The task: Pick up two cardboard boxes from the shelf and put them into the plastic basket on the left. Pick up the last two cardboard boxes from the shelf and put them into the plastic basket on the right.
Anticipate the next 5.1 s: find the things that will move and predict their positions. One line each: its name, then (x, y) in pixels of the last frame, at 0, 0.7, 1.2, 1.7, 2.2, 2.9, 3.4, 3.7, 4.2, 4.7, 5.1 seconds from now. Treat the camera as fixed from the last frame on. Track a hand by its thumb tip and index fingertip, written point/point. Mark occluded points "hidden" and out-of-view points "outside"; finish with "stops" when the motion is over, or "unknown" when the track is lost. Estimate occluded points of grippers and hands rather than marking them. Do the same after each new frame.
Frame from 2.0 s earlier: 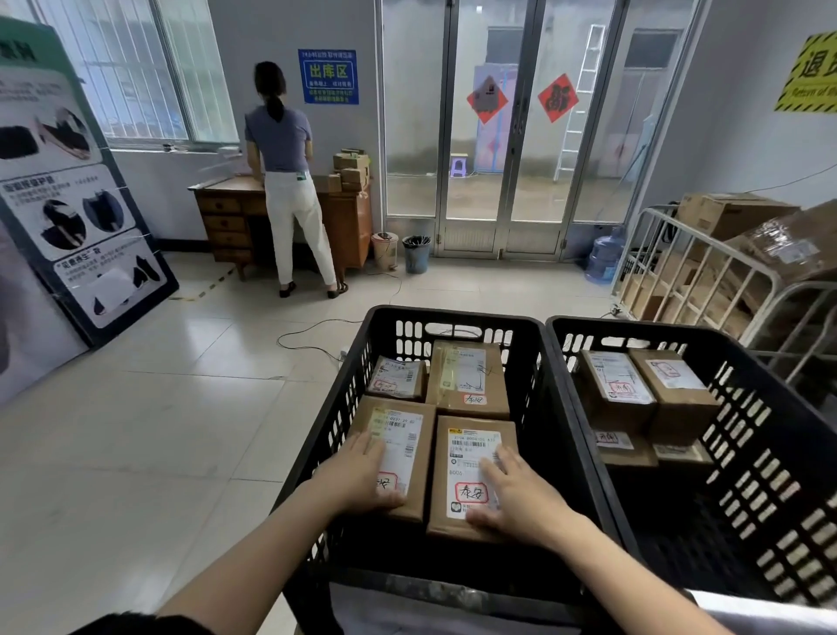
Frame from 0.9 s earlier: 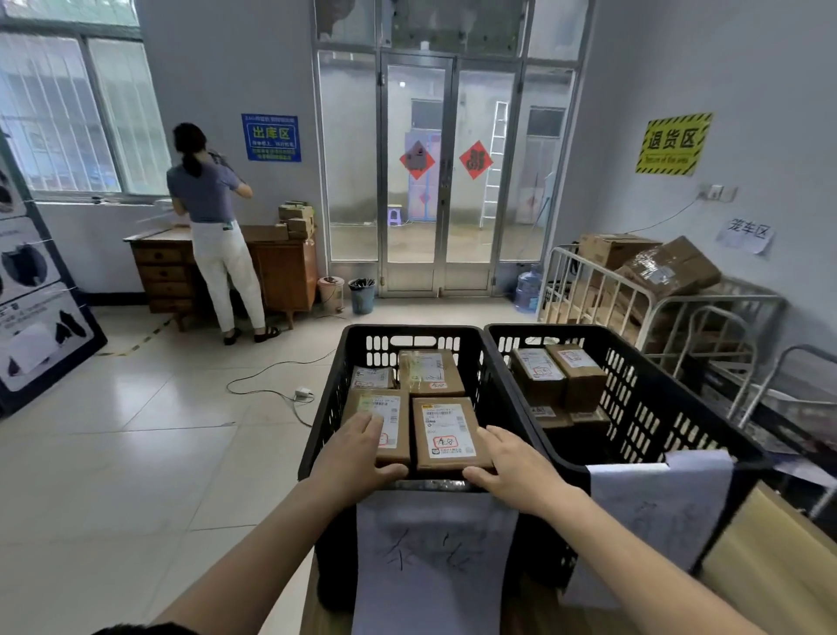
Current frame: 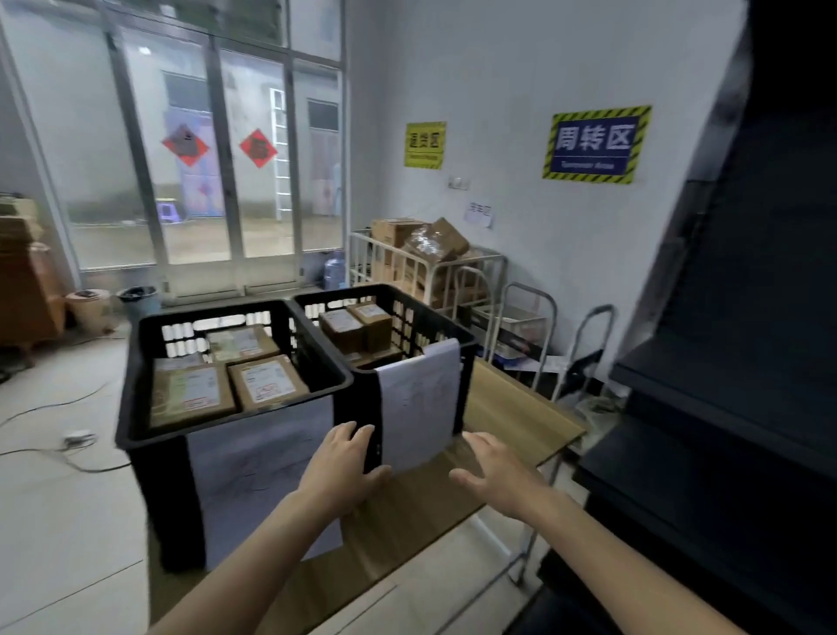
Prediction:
left hand: (392, 458)/(371, 413) (777, 538)/(729, 470) outside outside outside outside outside outside outside outside outside
right hand: (448, 466)/(461, 425) outside outside outside outside outside outside outside outside outside outside

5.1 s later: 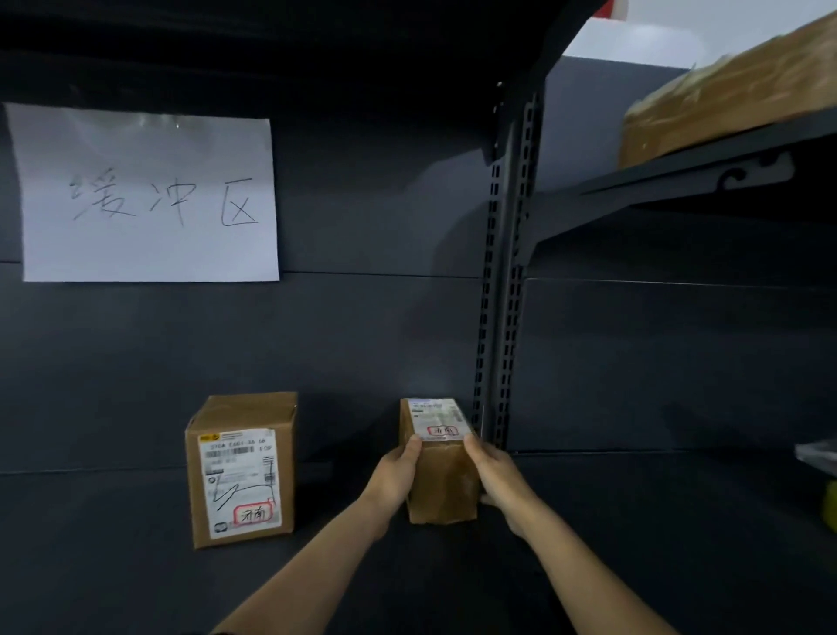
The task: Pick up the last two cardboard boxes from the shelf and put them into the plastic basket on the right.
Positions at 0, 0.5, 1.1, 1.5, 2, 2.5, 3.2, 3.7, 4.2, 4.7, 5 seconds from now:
cardboard box with yellow-logo label: (242, 467) (242, 467) (242, 467) (242, 467) (253, 462) (258, 452) (259, 466) (96, 536) outside hidden hidden
narrow cardboard box with blue-marked label: (438, 460) (439, 404) (385, 454) (365, 452) (348, 447) (354, 443) (364, 451) (254, 487) outside hidden hidden
left hand: (420, 433)/(427, 441) (415, 454)/(412, 409) (348, 534)/(345, 464) (228, 531)/(214, 506) (232, 536)/(219, 461) (232, 515)/(229, 464) (244, 542)/(234, 484) outside/(56, 568) unknown
right hand: (462, 432)/(450, 442) (449, 462)/(461, 409) (389, 512)/(403, 449) (369, 515)/(380, 449) (353, 508)/(365, 447) (353, 494)/(368, 444) (369, 502)/(375, 459) (261, 548)/(265, 501) outside unknown

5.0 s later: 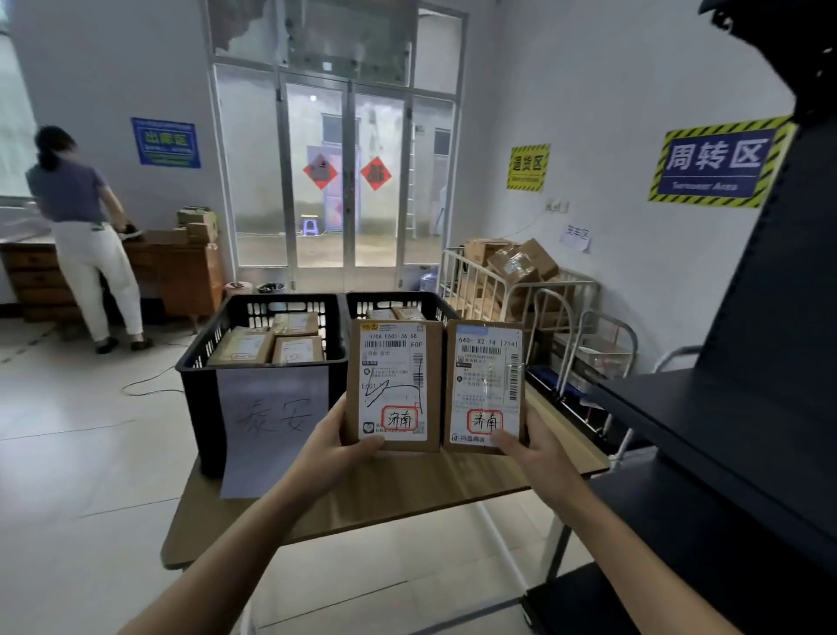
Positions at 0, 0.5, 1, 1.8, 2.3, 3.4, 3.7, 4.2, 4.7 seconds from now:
cardboard box with yellow-logo label: (394, 385) (409, 320) (402, 297) (391, 302) (395, 353) (391, 380) stops
narrow cardboard box with blue-marked label: (485, 386) (472, 319) (453, 295) (433, 302) (428, 349) (422, 371) stops
left hand: (385, 439)/(378, 395) (407, 358)/(397, 330) (400, 327)/(383, 295) (389, 326)/(379, 304) (390, 368)/(388, 368) (389, 393)/(369, 376) (391, 386)/(378, 360) (393, 393)/(385, 366) (393, 390)/(385, 366)
right hand: (491, 431)/(492, 397) (477, 345)/(478, 321) (457, 317)/(457, 302) (434, 317)/(435, 308) (437, 360)/(435, 360) (432, 381)/(427, 376) (430, 379)/(428, 369) (423, 384)/(411, 364) (423, 384)/(412, 364)

